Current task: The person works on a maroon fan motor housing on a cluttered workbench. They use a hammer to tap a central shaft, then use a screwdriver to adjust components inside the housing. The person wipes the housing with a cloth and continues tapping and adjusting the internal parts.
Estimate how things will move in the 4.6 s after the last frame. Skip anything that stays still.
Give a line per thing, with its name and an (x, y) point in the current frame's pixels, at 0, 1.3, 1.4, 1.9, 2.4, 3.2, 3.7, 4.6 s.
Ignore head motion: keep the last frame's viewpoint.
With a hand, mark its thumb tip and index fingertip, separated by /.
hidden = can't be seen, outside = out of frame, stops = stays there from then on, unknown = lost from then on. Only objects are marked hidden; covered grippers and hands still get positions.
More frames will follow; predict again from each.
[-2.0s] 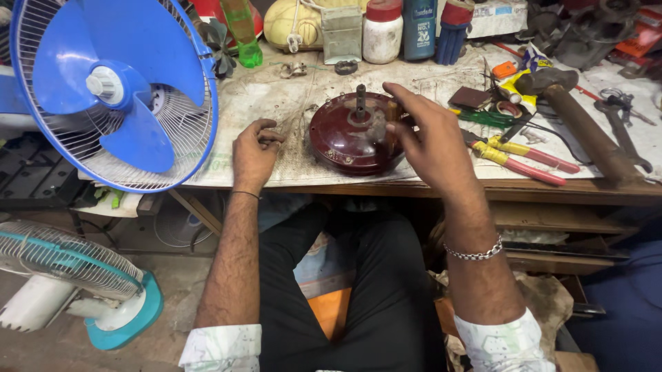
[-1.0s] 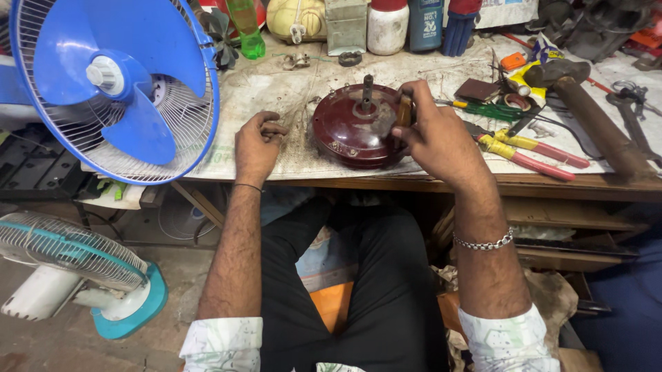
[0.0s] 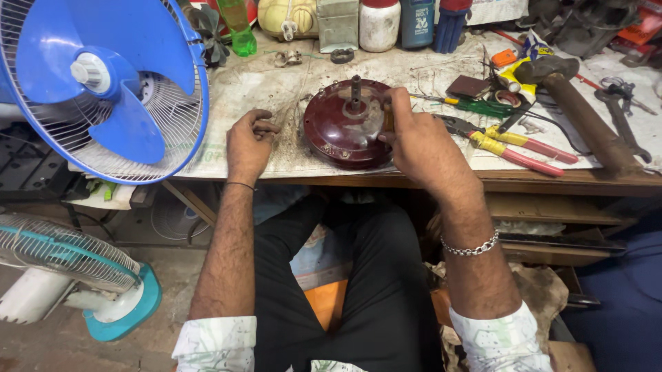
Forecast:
maroon fan motor housing: (352, 123) (352, 123) (372, 125) (376, 125) (370, 126) (372, 125) (369, 126) (367, 124)
amber-handled screwdriver: (389, 118) (477, 84) (495, 86) (542, 83) (540, 86) (534, 92) (504, 99) (501, 97)
left hand: (270, 135)/(270, 116) (345, 124)/(347, 91) (368, 130)/(374, 93) (401, 137)/(403, 84) (415, 144)/(434, 92) (417, 152)/(432, 108) (410, 157)/(420, 110) (406, 154)/(413, 114)
right hand: (395, 134)/(393, 98) (457, 103)/(491, 36) (477, 100)/(517, 28) (520, 101)/(574, 22) (516, 106)/(568, 21) (513, 111)/(564, 27) (480, 122)/(521, 39) (484, 111)/(525, 37)

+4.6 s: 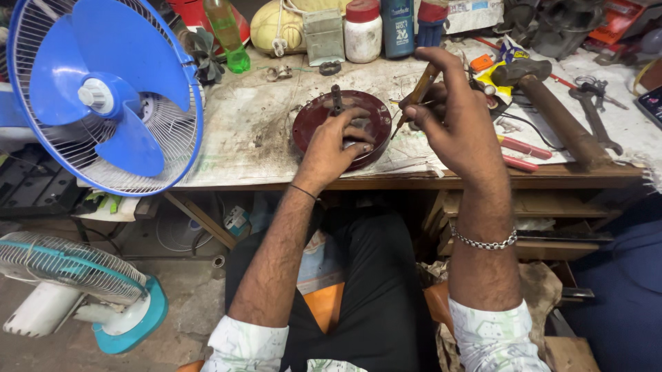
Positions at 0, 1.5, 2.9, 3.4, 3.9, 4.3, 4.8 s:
amber-handled screwdriver: (416, 96) (379, 106) (384, 115) (382, 115) (382, 119) (375, 114) (371, 114)
left hand: (364, 148)/(367, 115) (366, 150)/(365, 112) (363, 151)/(360, 101) (369, 170)/(368, 113) (371, 169)/(368, 113) (369, 167)/(366, 113) (366, 167)/(358, 109)
right hand: (407, 108)/(423, 52) (374, 115)/(374, 58) (387, 104)/(383, 61) (384, 104)/(381, 62) (378, 115)/(376, 82) (371, 107)/(367, 73) (364, 122)/(358, 70)

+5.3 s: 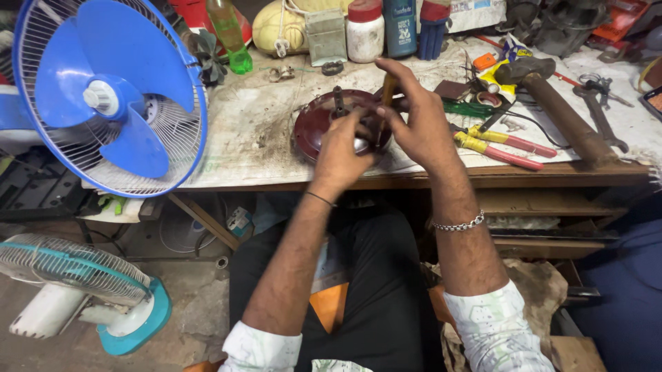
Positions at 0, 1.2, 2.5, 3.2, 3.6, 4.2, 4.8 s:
maroon fan motor housing: (341, 128) (341, 139) stops
amber-handled screwdriver: (386, 101) (384, 112) (354, 117) (342, 118) (349, 118) stops
left hand: (378, 153)/(365, 109) (355, 125)/(350, 111) (351, 121)/(340, 106) (340, 120)/(332, 105) stops
right hand: (380, 113)/(380, 61) (375, 119)/(377, 73) (349, 134)/(343, 86) (328, 139)/(327, 79) (338, 139)/(337, 93) (346, 133)/(337, 80) (343, 136)/(328, 90)

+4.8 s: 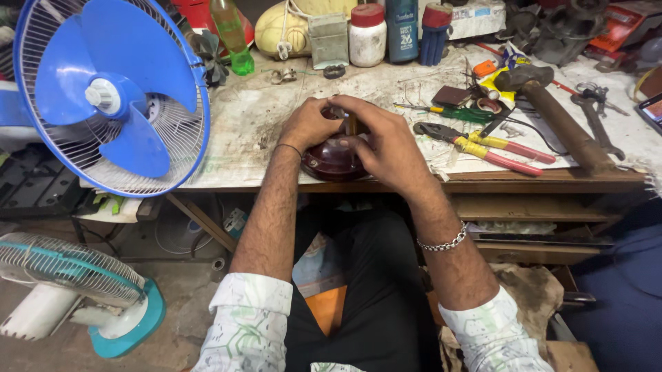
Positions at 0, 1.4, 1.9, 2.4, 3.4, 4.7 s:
amber-handled screwdriver: (352, 127) (363, 127) (361, 130) (354, 136) (367, 126) (409, 125)
left hand: (346, 125)/(338, 111) (351, 126)/(339, 112) (352, 129)/(336, 114) (351, 130)/(335, 114) (359, 125)/(338, 113) (254, 153)/(258, 148)
right hand: (347, 142)/(334, 97) (351, 145)/(354, 96) (349, 145)/(351, 98) (350, 151)/(342, 101) (355, 141)/(359, 90) (395, 138)/(400, 73)

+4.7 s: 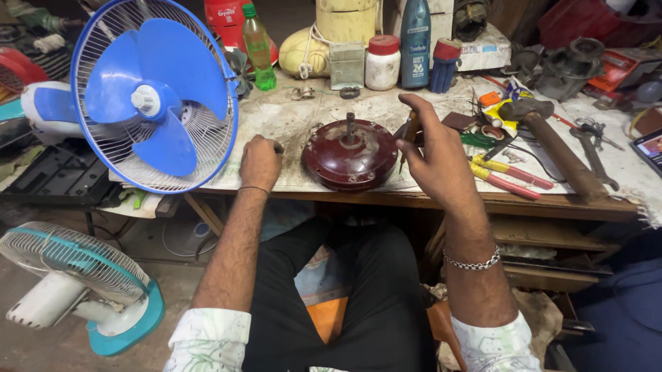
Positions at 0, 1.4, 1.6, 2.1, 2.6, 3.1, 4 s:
amber-handled screwdriver: (410, 134) (409, 136) (412, 135) (412, 134) (371, 162) (390, 152) (395, 156)
left hand: (277, 155)/(281, 151) (310, 164)/(311, 159) (316, 166)/(316, 161) (319, 166)/(320, 160) (323, 169)/(320, 165) (361, 179)/(353, 172) (371, 178)/(372, 173)
right hand: (399, 144)/(405, 95) (398, 147)/(403, 97) (399, 146)/(406, 95) (399, 145)/(406, 94) (369, 190)/(379, 165) (392, 168)/(395, 140) (391, 173)/(392, 142)

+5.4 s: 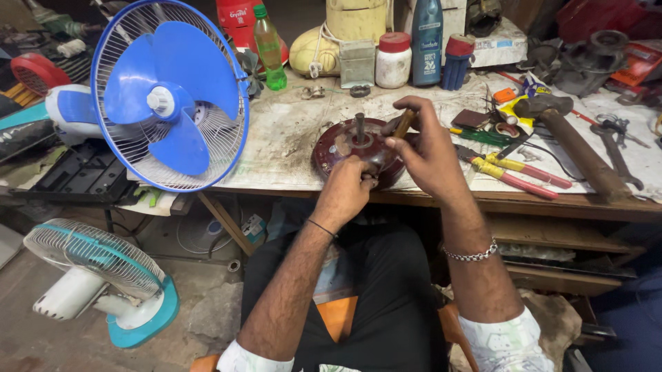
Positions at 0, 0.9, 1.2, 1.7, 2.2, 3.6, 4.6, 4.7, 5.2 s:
amber-handled screwdriver: (401, 128) (376, 138) (378, 138) (379, 139) (370, 135) (376, 137) stops
left hand: (373, 182)/(373, 172) (375, 180)/(374, 170) (371, 181)/(374, 170) (357, 154)/(346, 136) (369, 141)/(346, 126) stops
right hand: (389, 141)/(398, 106) (373, 153)/(366, 103) (367, 154)/(370, 109) (373, 151)/(368, 108) (361, 148)/(365, 106) (371, 150)/(371, 100) (368, 152)/(368, 102) (370, 157)/(363, 110) (369, 153)/(371, 103)

